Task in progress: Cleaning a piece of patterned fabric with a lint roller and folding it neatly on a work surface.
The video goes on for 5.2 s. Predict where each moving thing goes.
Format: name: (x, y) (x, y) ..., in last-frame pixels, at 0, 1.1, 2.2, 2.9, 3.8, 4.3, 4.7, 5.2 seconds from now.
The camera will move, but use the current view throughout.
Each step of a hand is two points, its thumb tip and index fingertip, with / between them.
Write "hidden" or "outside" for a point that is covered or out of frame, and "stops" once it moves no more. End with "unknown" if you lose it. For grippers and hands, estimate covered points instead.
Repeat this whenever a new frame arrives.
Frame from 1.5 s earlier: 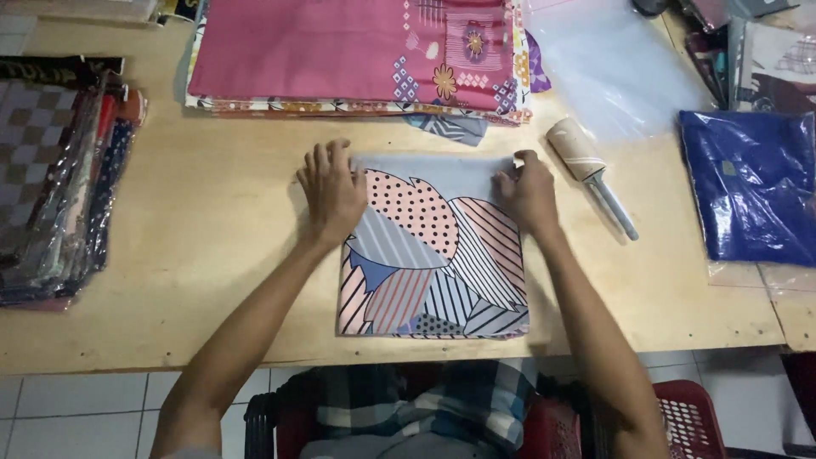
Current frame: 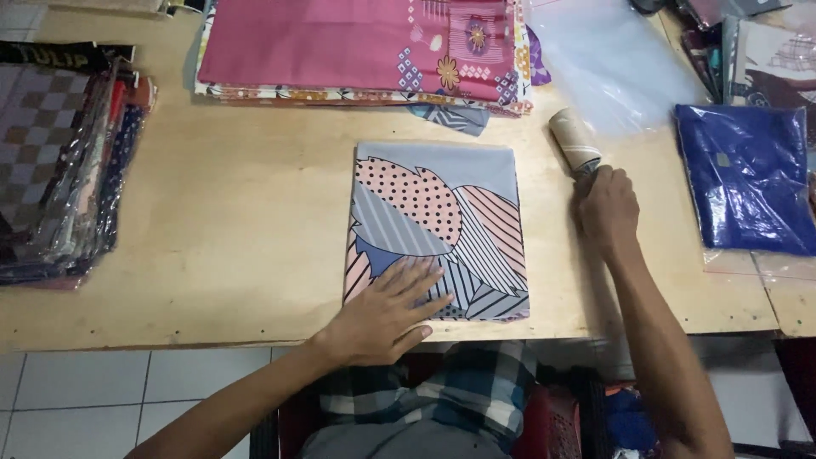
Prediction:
lint roller with beige roll: (581, 153) (454, 210) (493, 251) (513, 155) (395, 177) (403, 134) (447, 213) (449, 155)
left hand: (431, 328)/(452, 295) (415, 278)/(382, 225) (485, 316)/(517, 296) (484, 323)/(517, 307) (482, 318)/(518, 293) (481, 322)/(516, 298) (484, 320)/(517, 292) (484, 321)/(520, 285)
right hand: (584, 176)/(603, 180) (464, 243)/(483, 248) (518, 270)/(528, 265) (530, 170)/(541, 168) (423, 185)/(418, 170) (420, 149)/(434, 146) (476, 229)/(480, 220) (469, 170)/(475, 157)

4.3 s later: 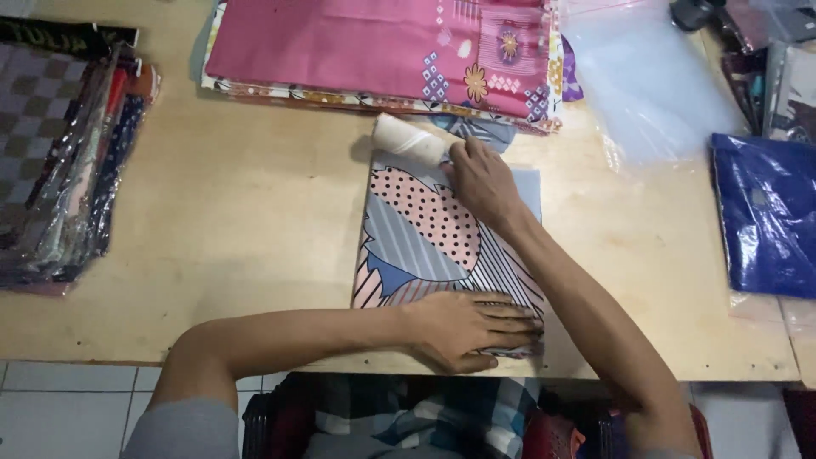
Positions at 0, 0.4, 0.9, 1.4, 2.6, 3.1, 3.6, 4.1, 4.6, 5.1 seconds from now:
lint roller with beige roll: (425, 147) (465, 236) (472, 173) (486, 153) (541, 173) (509, 230) (430, 303) (537, 299) (448, 320) (566, 323)
left hand: (497, 364)/(536, 338) (500, 361)/(537, 332) (501, 362)/(541, 325) (496, 367)/(535, 337) (504, 362)/(542, 326) (424, 279)/(426, 250) (406, 300)/(407, 242) (410, 296)/(403, 240) (432, 300)/(443, 247) (432, 299)/(441, 252)
right hand: (442, 165)/(456, 162) (495, 254)/(499, 244) (492, 190)/(499, 176) (508, 180)/(519, 176) (559, 197)/(567, 192) (510, 276)/(508, 285) (430, 333)/(444, 354) (525, 328)/(535, 355) (445, 355)/(459, 374) (557, 347)/(563, 373)

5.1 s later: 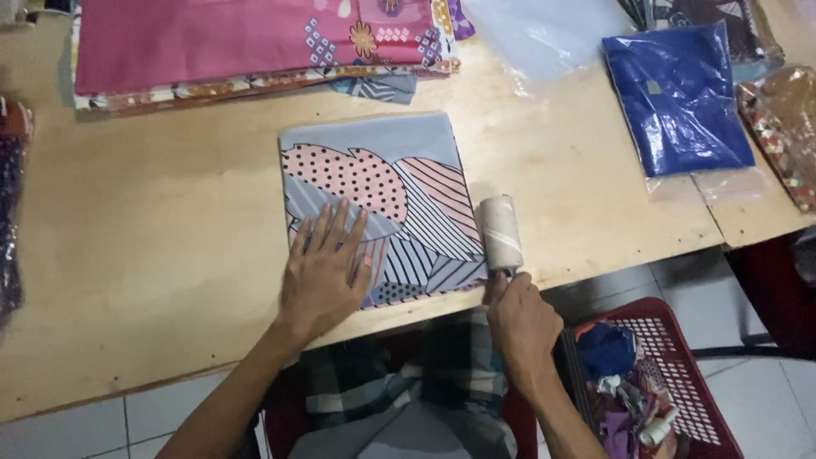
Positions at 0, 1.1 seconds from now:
lint roller with beige roll: (504, 246) (571, 174)
left hand: (368, 257)/(366, 210) (316, 256)/(291, 223)
right hand: (500, 270)/(513, 293) (594, 146)/(611, 153)

